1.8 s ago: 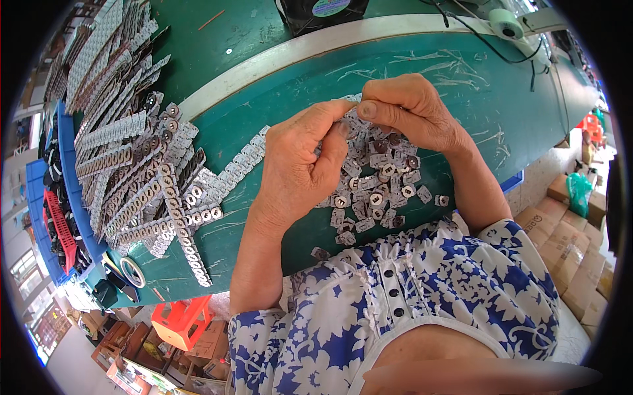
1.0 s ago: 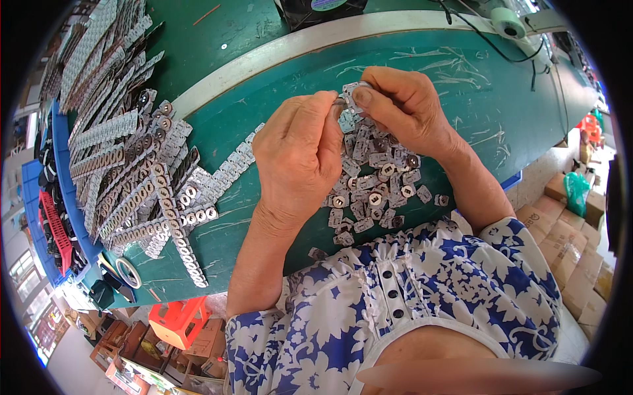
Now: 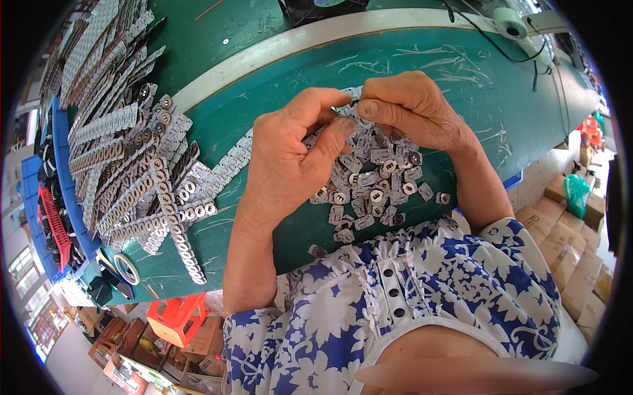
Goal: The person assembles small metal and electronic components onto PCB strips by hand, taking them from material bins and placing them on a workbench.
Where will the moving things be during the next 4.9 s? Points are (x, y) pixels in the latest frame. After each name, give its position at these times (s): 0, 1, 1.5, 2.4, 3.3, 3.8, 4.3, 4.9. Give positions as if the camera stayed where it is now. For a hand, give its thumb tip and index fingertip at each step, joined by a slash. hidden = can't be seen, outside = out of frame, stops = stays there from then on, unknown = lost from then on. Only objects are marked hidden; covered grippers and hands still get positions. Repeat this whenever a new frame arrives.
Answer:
grey PCB strip: (342, 112) (341, 107) (334, 99) (349, 110) (344, 98) (329, 91) (347, 108) (348, 109)
left hand: (349, 117)/(352, 111) (333, 99)/(339, 103) (332, 102)/(331, 97) (351, 111)/(354, 108) (335, 100)/(335, 91) (328, 99)/(330, 88) (341, 113)/(349, 99) (353, 118)/(353, 103)
right hand: (359, 111)/(373, 116) (369, 74)/(377, 111) (359, 87)/(368, 117) (360, 104)/(375, 114) (358, 82)/(370, 108) (360, 82)/(373, 105) (364, 99)/(377, 117) (357, 118)/(378, 108)

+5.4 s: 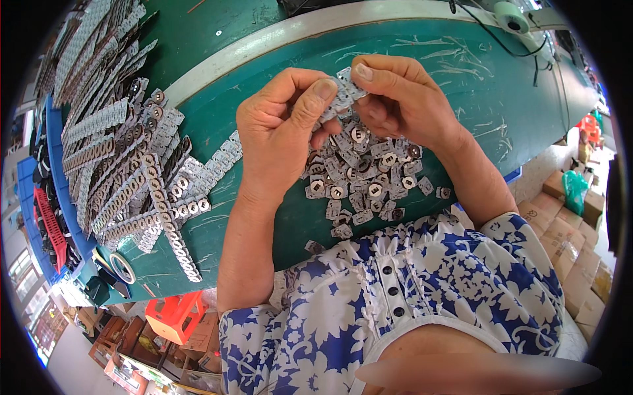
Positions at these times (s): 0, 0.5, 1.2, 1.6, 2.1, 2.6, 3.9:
grey PCB strip: (339, 97) (337, 79) (315, 71) (348, 90) (345, 88) (341, 79) (344, 93)
left hand: (328, 83)/(331, 90) (329, 87)/(329, 73) (319, 84)/(321, 71) (347, 96)/(347, 82) (346, 96)/(344, 91) (336, 87)/(335, 71) (347, 100)/(347, 94)
right hand: (357, 68)/(365, 101) (365, 56)/(375, 90) (359, 63)/(365, 89) (361, 85)/(380, 96) (358, 95)/(371, 98) (368, 61)/(375, 94) (353, 95)/(370, 100)

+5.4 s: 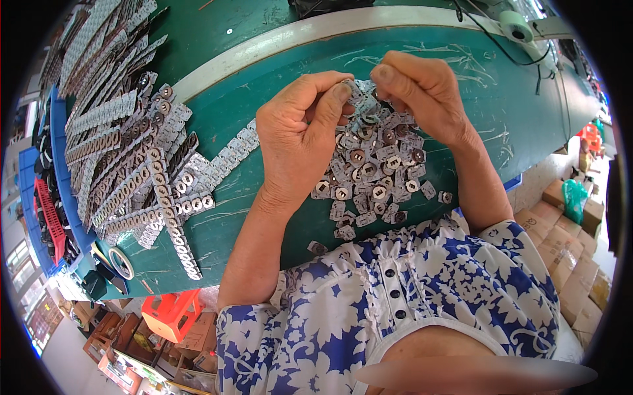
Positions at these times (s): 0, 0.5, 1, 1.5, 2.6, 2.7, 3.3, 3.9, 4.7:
grey PCB strip with round metal contacts: (169, 214) (169, 214) (169, 214) hidden (326, 115) (328, 113) (332, 100) (344, 100) (322, 126)
left hand: (345, 89)/(351, 85) (354, 92)/(360, 81) (353, 105)/(324, 110) (165, 172)/(150, 173) (345, 131)/(343, 119) (341, 127)/(339, 114) (338, 107)/(338, 95) (336, 112)/(340, 101) (347, 125)/(348, 117)
right hand: (373, 74)/(384, 91) (376, 69)/(359, 100) (391, 47)/(389, 73) (393, 49)/(395, 75) (370, 82)/(382, 118) (367, 82)/(380, 117) (366, 78)/(371, 110) (368, 80)/(380, 105) (365, 103)/(379, 127)

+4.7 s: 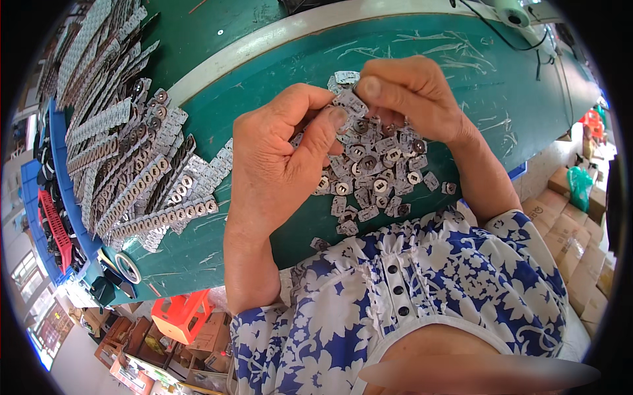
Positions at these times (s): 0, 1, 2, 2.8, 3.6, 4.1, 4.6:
grey PCB strip with round metal contacts: (318, 118) (334, 86) (348, 107) (334, 84) (318, 113) (338, 154) (341, 89)
left hand: (341, 116)/(342, 107) (328, 91)/(331, 81) (356, 116)/(353, 117) (326, 90)/(329, 81) (338, 100)/(336, 92) (356, 116)/(357, 127) (333, 102)/(334, 87)
right hand: (358, 92)/(375, 116) (353, 76)/(366, 99) (360, 104)/(376, 110) (354, 70)/(368, 97) (377, 69)/(396, 91) (375, 87)/(392, 125) (354, 77)/(365, 100)

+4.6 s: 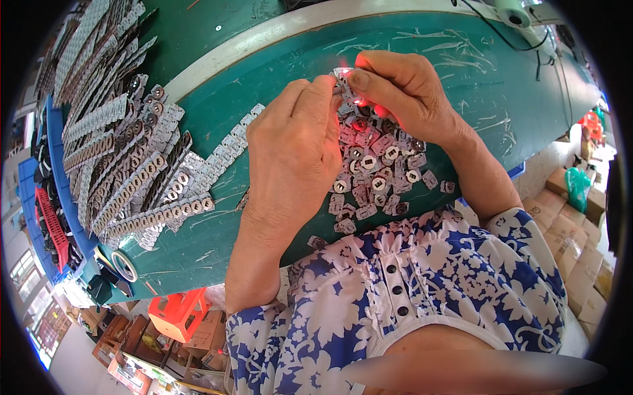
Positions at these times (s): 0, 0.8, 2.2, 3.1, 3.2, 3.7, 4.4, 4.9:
grey PCB strip with round metal contacts: (339, 89) (357, 112) (334, 84) (332, 94) (347, 99) (333, 124) (340, 88) (347, 99)
left hand: (332, 102)/(332, 87) (344, 111)/(353, 95) (328, 98)/(325, 87) (329, 101)/(332, 89) (337, 107)/(340, 98) (339, 99)/(344, 108) (330, 97)/(333, 86) (342, 113)/(347, 96)
right hand: (353, 77)/(364, 100) (361, 68)/(379, 86) (355, 64)/(360, 93) (363, 71)/(386, 90) (357, 80)/(381, 96) (361, 72)/(374, 110) (359, 63)/(369, 95) (358, 93)/(373, 106)

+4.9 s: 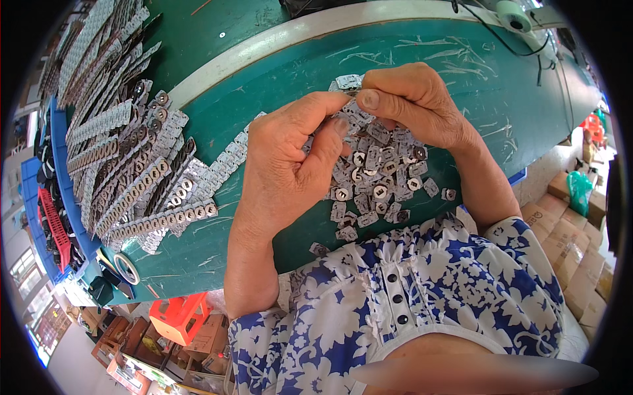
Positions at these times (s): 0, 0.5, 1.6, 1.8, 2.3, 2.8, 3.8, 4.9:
grey PCB strip with round metal contacts: (348, 109) (346, 112) (336, 94) (329, 87) (334, 102) (344, 113) (314, 85) (353, 113)
left hand: (343, 122)/(349, 105) (338, 121)/(341, 116) (319, 105)/(324, 93) (319, 100)/(319, 89) (330, 109)/(328, 100) (345, 117)/(342, 113) (311, 94)/(310, 85) (348, 122)/(353, 116)
right hand: (360, 103)/(375, 115) (355, 114)/(374, 119) (355, 79)/(368, 103) (361, 68)/(369, 100) (363, 85)/(386, 97) (359, 100)/(376, 114) (358, 85)/(366, 115) (372, 78)/(380, 96)

